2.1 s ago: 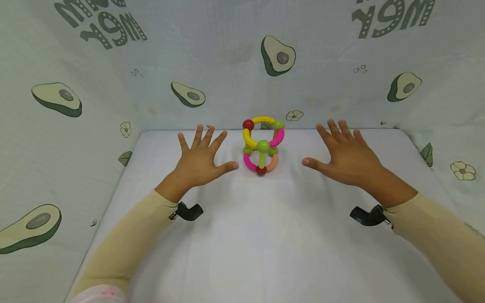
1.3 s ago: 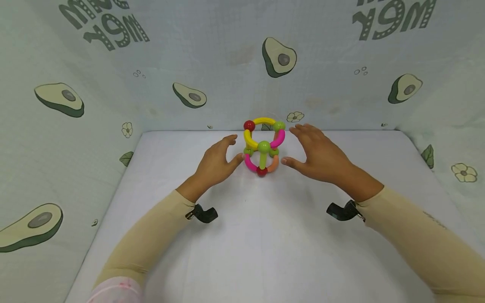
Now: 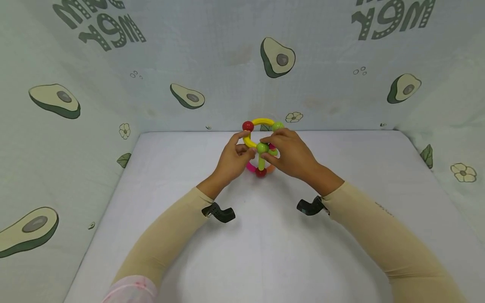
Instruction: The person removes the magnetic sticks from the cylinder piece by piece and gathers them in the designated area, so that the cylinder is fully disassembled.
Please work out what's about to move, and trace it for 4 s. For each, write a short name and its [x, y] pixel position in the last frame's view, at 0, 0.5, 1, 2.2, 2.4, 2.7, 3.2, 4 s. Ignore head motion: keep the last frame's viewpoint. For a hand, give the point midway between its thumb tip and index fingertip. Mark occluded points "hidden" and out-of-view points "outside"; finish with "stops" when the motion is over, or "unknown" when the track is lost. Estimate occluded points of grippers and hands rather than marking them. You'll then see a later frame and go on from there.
left hand: [261, 141] [261, 140] [261, 140] [250, 144] [249, 145] [246, 149] [250, 157] [254, 158]
right hand: [271, 150] [271, 150] [272, 150] [273, 151] [272, 150] [279, 146] [293, 160] [280, 170]

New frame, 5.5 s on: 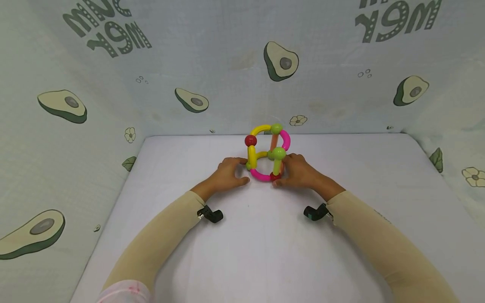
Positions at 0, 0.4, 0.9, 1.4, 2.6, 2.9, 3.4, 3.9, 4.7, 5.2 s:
curved yellow magnetic stick: [252, 156] [254, 158] [260, 158] [266, 159] [277, 156] [277, 156] [277, 156] [279, 158] [277, 165] [279, 166]
curved yellow magnetic stick: [260, 129] [258, 130] [253, 132] [251, 135] [248, 146] [247, 142] stops
red magnetic ball: [251, 141] [250, 143] [252, 146] [254, 149] [263, 154] stops
straight yellow magnetic stick: hidden hidden [252, 160] [254, 163] [263, 167] stops
right hand: [284, 173] [287, 175] [291, 170] [293, 166] [289, 164] [289, 164] [289, 156] [290, 159] [285, 172] [284, 169]

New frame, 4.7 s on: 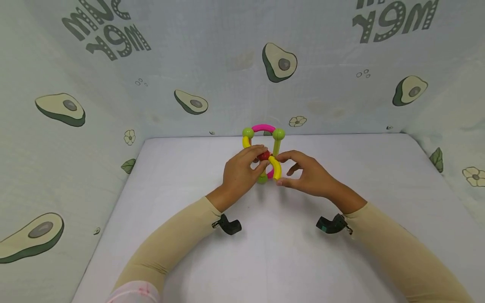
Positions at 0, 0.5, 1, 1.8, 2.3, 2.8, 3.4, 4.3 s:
curved yellow magnetic stick: [277, 166] [279, 167] [300, 165] [325, 167] [330, 168] [332, 172] [331, 175] hidden
left hand: [278, 157] [277, 155] [273, 155] [273, 156] [273, 156] [273, 157] [273, 158] [264, 154]
right hand: [285, 173] [284, 170] [305, 168] [331, 168] [337, 170] [338, 174] [337, 176] [304, 161]

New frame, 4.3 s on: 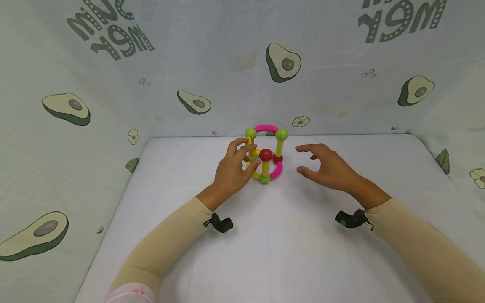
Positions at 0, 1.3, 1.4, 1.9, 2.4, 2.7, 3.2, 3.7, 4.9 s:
left hand: [267, 154] [269, 151] [269, 151] [265, 147] [259, 149] [255, 151] [251, 151] [263, 162] [278, 168]
right hand: [308, 162] [275, 158] stops

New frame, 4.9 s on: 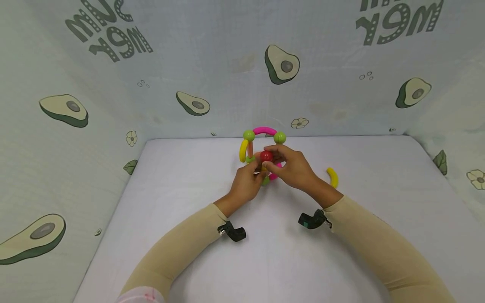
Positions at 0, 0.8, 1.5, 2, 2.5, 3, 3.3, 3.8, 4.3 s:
red magnetic ball: [267, 157] [279, 156] [293, 153] [295, 149] [296, 146] [297, 145] stops
right hand: [274, 159] [286, 155] [302, 154] [306, 149] [306, 147] [307, 145] [308, 144] stops

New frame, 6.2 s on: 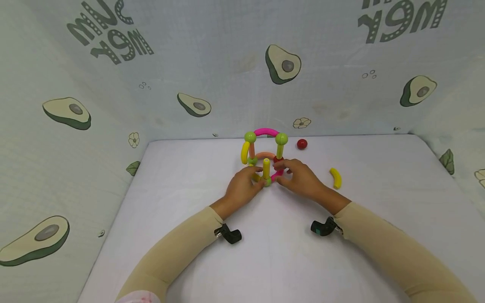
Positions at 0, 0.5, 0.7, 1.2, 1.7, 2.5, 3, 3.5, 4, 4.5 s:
straight yellow magnetic stick: [266, 168] [266, 168] [266, 168] [267, 168] [268, 167] [269, 166] [272, 166] [278, 167] [293, 165] [308, 165]
right hand: [284, 175] [276, 177] [276, 177] [277, 176] [278, 176] [281, 174] [288, 171] [297, 170] [312, 168] [327, 167]

